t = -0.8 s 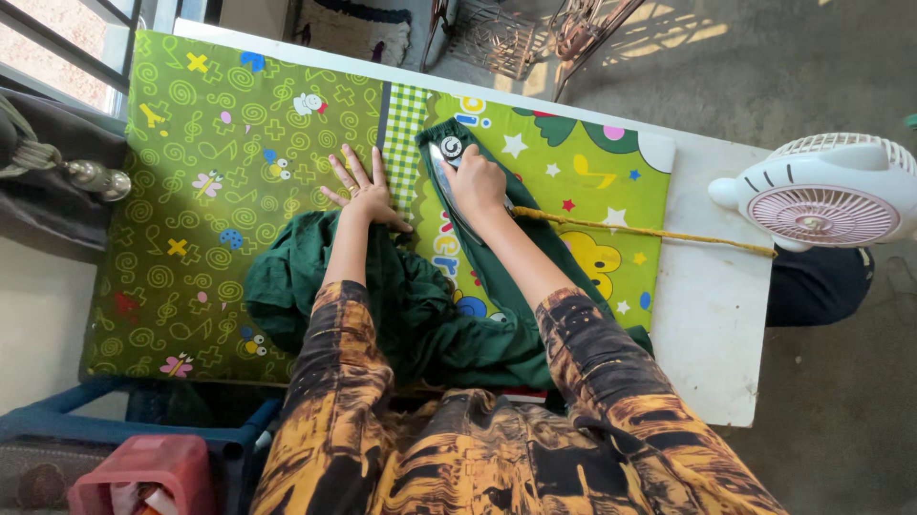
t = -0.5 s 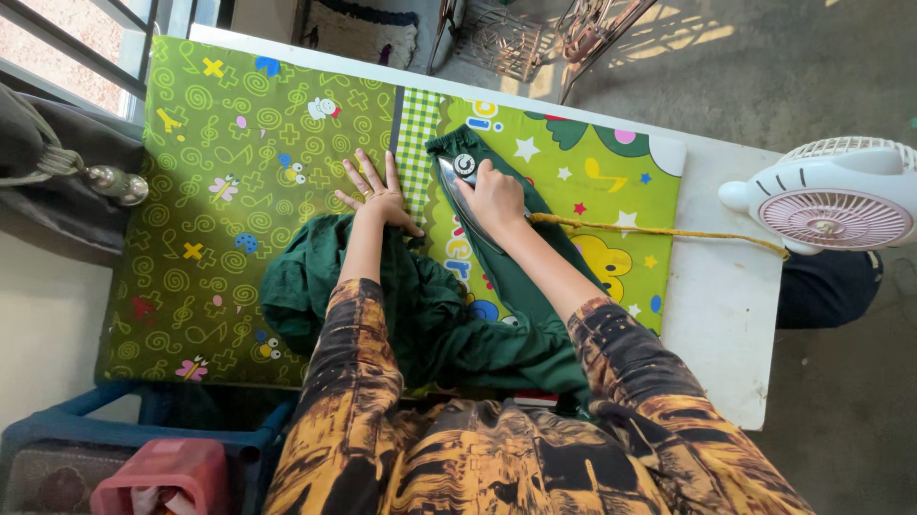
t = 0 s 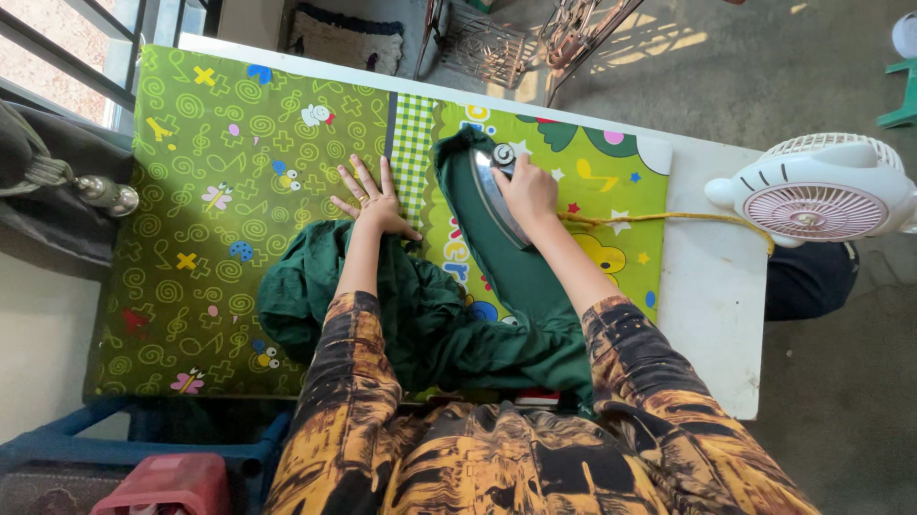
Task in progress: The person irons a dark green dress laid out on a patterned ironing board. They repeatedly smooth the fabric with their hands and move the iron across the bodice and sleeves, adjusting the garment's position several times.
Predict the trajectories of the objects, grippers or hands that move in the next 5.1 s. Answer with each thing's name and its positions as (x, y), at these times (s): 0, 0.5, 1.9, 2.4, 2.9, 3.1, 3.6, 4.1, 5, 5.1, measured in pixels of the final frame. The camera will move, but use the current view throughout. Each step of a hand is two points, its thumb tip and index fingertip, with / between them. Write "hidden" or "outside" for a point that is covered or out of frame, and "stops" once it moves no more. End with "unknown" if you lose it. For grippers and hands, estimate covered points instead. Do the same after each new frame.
clothes iron with yellow cord: (503, 192) (485, 196) (458, 196) (453, 211) (493, 267) (525, 290) (533, 311) (554, 288) (564, 235) (555, 231)
dark green dress: (437, 320) (437, 320) (431, 326) (401, 297) (420, 305) (421, 309) (440, 337) (458, 353) (451, 321) (446, 304)
left hand: (423, 239)/(378, 154) (423, 244)/(378, 160) (410, 147)/(412, 141) (466, 289)/(455, 282) (465, 337)/(454, 334) (462, 325)/(451, 327) (487, 365)/(481, 354) (501, 399)/(494, 383) (510, 362)/(489, 350) (506, 333)/(480, 327)
right hand: (490, 170)/(517, 170) (470, 173)/(497, 174) (444, 182)/(472, 183) (436, 197)/(464, 194) (475, 251)/(502, 244) (510, 292)/(532, 270) (512, 321)/(532, 297) (536, 282)/(560, 267) (549, 217)/(573, 209) (542, 216)/(566, 208)

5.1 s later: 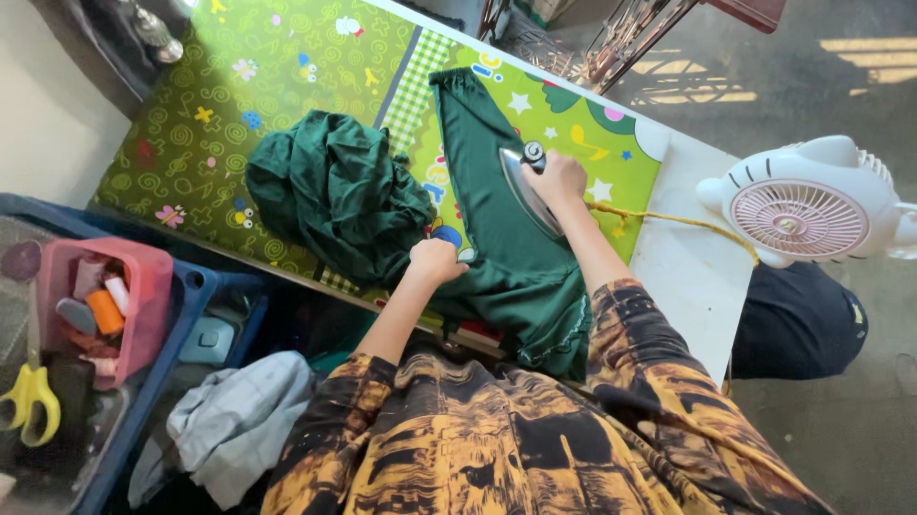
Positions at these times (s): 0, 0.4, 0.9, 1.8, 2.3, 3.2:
clothes iron with yellow cord: (534, 186) (528, 165) (529, 160) (513, 115) (503, 108) (500, 134)
dark green dress: (421, 232) (423, 244) (421, 258) (409, 239) (412, 232) (424, 233)
left hand: (467, 270)/(446, 260) (469, 98)/(456, 89) (482, 67)/(475, 69) (448, 81)/(440, 56) (449, 104)/(427, 86) (447, 80)/(435, 67)
right hand: (524, 167)/(549, 167) (519, 145)/(542, 150) (516, 144)/(539, 152) (504, 94)/(527, 100) (493, 88)/(516, 96) (485, 121)/(510, 125)

